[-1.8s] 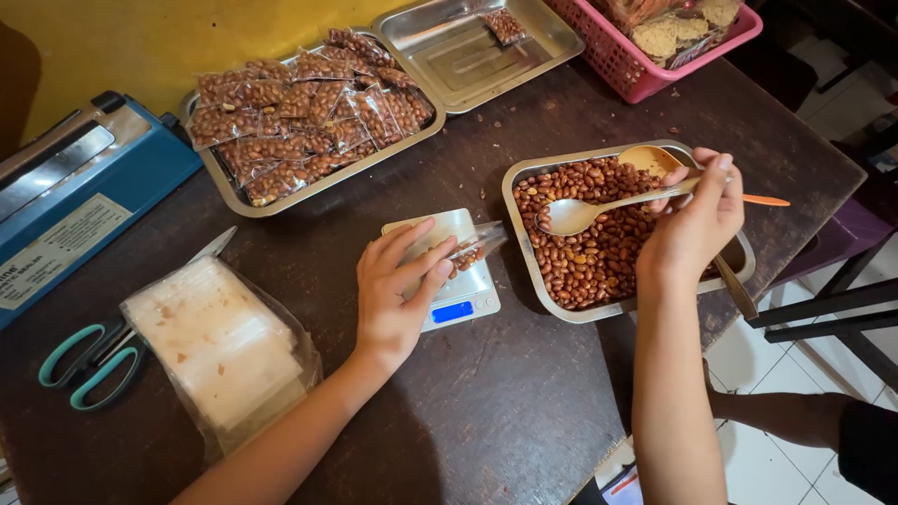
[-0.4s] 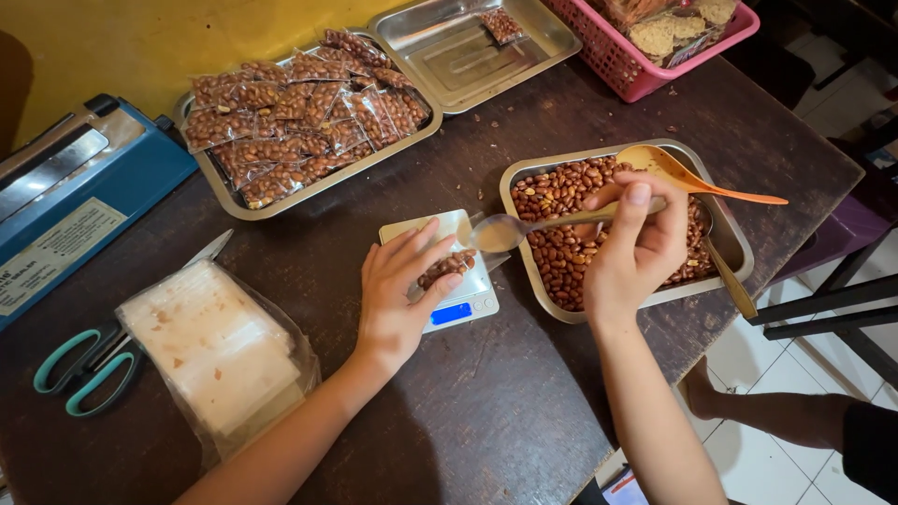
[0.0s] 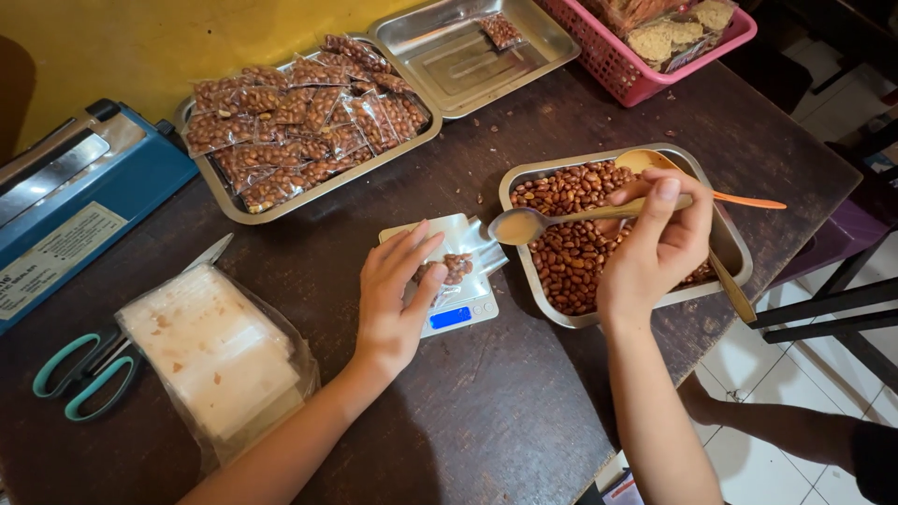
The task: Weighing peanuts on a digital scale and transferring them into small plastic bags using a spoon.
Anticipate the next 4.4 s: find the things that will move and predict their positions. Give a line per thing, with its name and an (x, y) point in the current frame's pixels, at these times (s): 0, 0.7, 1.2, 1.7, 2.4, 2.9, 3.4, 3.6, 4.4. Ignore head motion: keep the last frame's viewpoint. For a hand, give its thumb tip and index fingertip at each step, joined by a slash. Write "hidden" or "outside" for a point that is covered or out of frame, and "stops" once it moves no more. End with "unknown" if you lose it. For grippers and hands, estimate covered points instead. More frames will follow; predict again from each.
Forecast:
metal spoon: (586, 215) (619, 208) (635, 203) (659, 202) (614, 208) (629, 204) stops
left hand: (442, 267)/(443, 235) (418, 261)/(421, 230) (413, 260)/(410, 227) (395, 254)/(397, 226) (399, 257)/(400, 230) (420, 259)/(409, 231) (487, 325)/(433, 225) (482, 317)/(430, 225) (459, 292)/(422, 232)
right hand: (676, 182)/(650, 173) (726, 178)/(698, 172) (744, 183)/(715, 175) (768, 182)/(735, 175) (697, 159)/(669, 162) (725, 168)/(697, 172) stops

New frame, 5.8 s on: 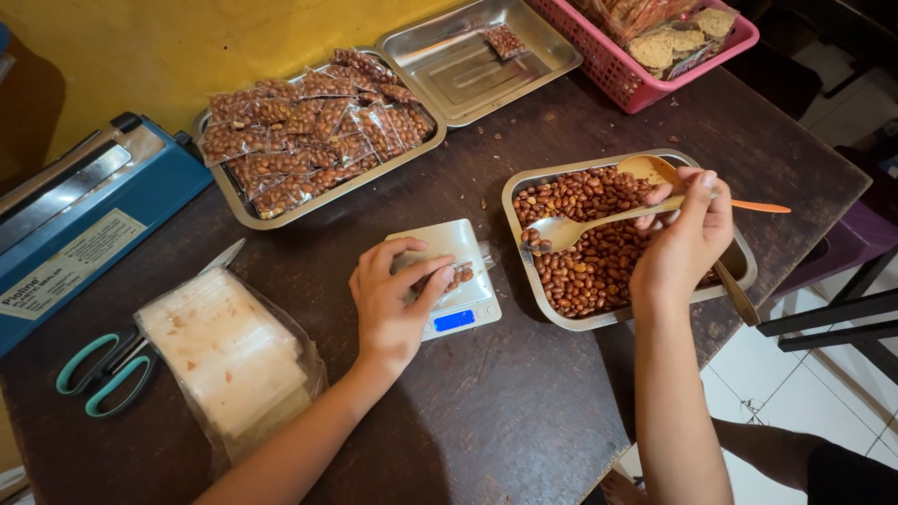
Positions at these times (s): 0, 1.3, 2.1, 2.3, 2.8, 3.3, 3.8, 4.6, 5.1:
metal spoon: (613, 219) (585, 235) (647, 217) stops
small clear plastic bag of peanuts: (453, 275) (457, 277) (456, 285) (427, 281) stops
left hand: (448, 270)/(454, 264) (453, 277)/(455, 257) (510, 300)/(511, 261) (514, 260)/(499, 245) (493, 257)/(498, 266) (492, 226)/(500, 231) (491, 268)/(499, 264) (501, 227)/(510, 226) (483, 249)/(494, 259)
right hand: (710, 173)/(680, 177) (692, 227)/(661, 207) (746, 208)/(715, 195) (748, 208)/(714, 195) (742, 204)/(709, 193) (742, 204)/(709, 193) (745, 200)/(713, 186) (748, 204)/(715, 195) (748, 203)/(712, 194)

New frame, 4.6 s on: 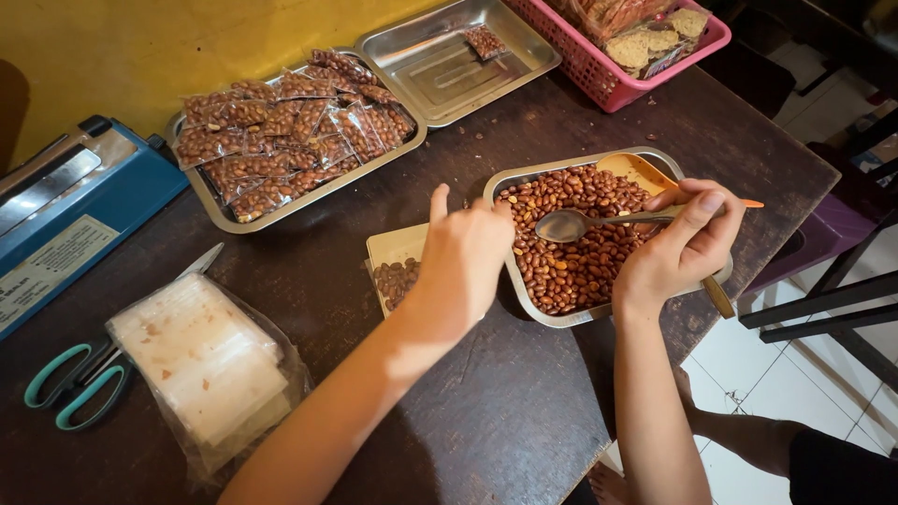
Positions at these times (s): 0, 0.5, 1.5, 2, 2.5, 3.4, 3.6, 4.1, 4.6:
left hand: (480, 227)/(489, 225) (465, 249)/(476, 258) (480, 252)/(486, 264) (486, 257)/(488, 267) (486, 254)/(484, 253) (482, 258)/(482, 257) (478, 267)/(483, 275) (485, 251)/(484, 243) (516, 231)/(526, 227)

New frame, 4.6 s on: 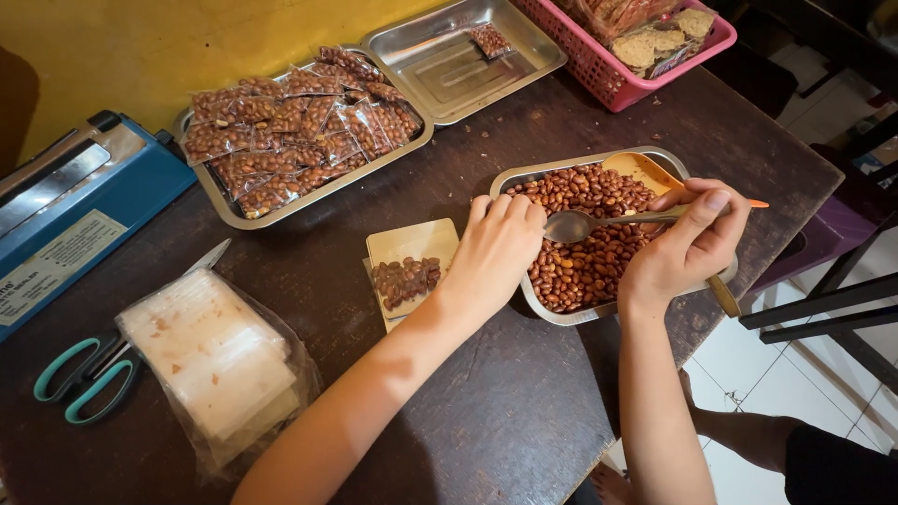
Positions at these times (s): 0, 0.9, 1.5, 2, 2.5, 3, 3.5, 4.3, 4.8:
metal spoon: (627, 219) (640, 226) (609, 216) (621, 218) (622, 213) (595, 216) (545, 228) (576, 216) (549, 223)
small clear plastic bag of peanuts: (411, 279) (411, 279) (420, 276) (431, 272) stops
left hand: (523, 229)/(533, 226) (373, 232)/(408, 256) (441, 303)/(418, 251) (451, 293)/(439, 251) (450, 286)/(429, 239) (430, 274)/(406, 230) (416, 269)/(403, 230) stops
right hand: (721, 198)/(690, 190) (730, 209)/(697, 198) (693, 178)/(666, 177) (713, 182)/(681, 182) (731, 187)/(699, 183) (699, 182)/(669, 178) (622, 185)/(597, 184) (666, 207)/(643, 197) (567, 216)/(555, 211)

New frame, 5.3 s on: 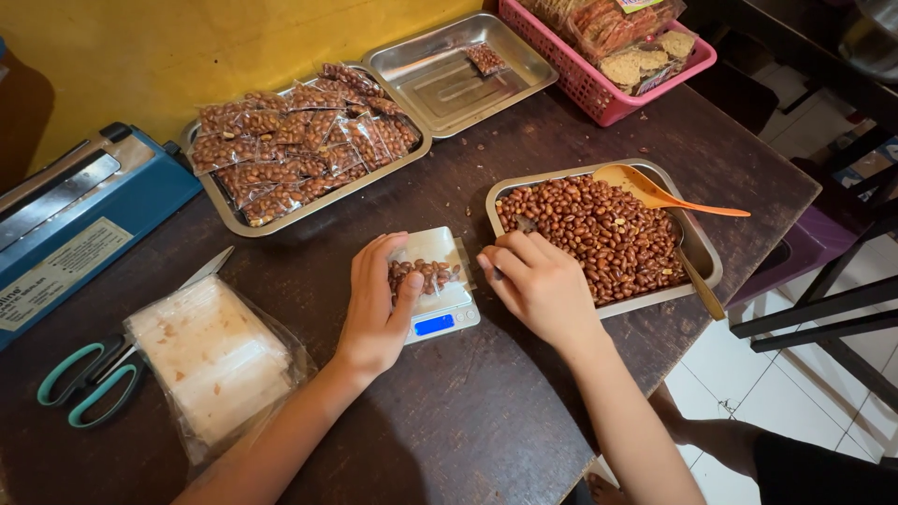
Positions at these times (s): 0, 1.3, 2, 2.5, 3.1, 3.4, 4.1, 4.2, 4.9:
small clear plastic bag of peanuts: (427, 276) (424, 274) (414, 264) (415, 253) (420, 258) (416, 263) (419, 278) (421, 278) (411, 284)
left hand: (416, 275)/(406, 238) (430, 279)/(387, 229) (396, 271)/(376, 230) (424, 279)/(400, 237) (426, 282)/(417, 255) (426, 281)/(416, 247) (393, 265)/(395, 244) (393, 265)/(404, 253) (420, 282)/(404, 247)
right hand: (482, 259)/(490, 262) (468, 253)/(482, 256) (428, 239)/(435, 236) (428, 248)/(428, 244) (431, 272)/(427, 207) (438, 270)/(435, 255) (438, 262)/(424, 254) (448, 260)/(429, 254) (426, 269)/(419, 264)

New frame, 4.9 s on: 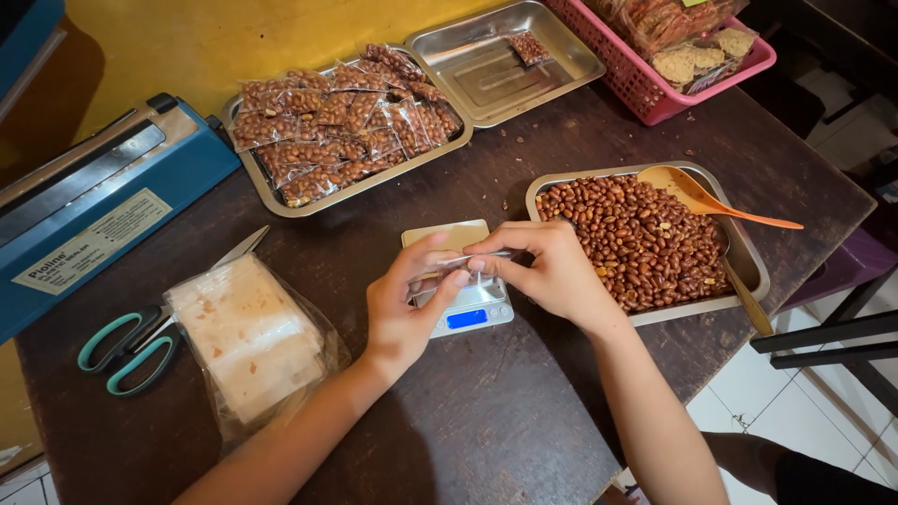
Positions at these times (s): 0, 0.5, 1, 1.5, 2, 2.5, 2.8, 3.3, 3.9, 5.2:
left hand: (460, 275)/(446, 238) (441, 261)/(446, 257) (460, 275)/(446, 236) (456, 275)/(445, 250) (449, 277)/(445, 266) (449, 271)/(446, 261) (454, 273)/(454, 260) (457, 275)/(454, 258) (455, 275)/(451, 268) (447, 267)/(447, 262)
right hand: (470, 262)/(463, 256) (459, 275)/(464, 278) (474, 260)/(473, 255) (465, 283)/(464, 259) (463, 290)/(465, 273) (460, 288)/(458, 265) (465, 285)/(463, 265) (470, 285)/(468, 267) (468, 281)/(471, 264) (468, 277)/(472, 262)

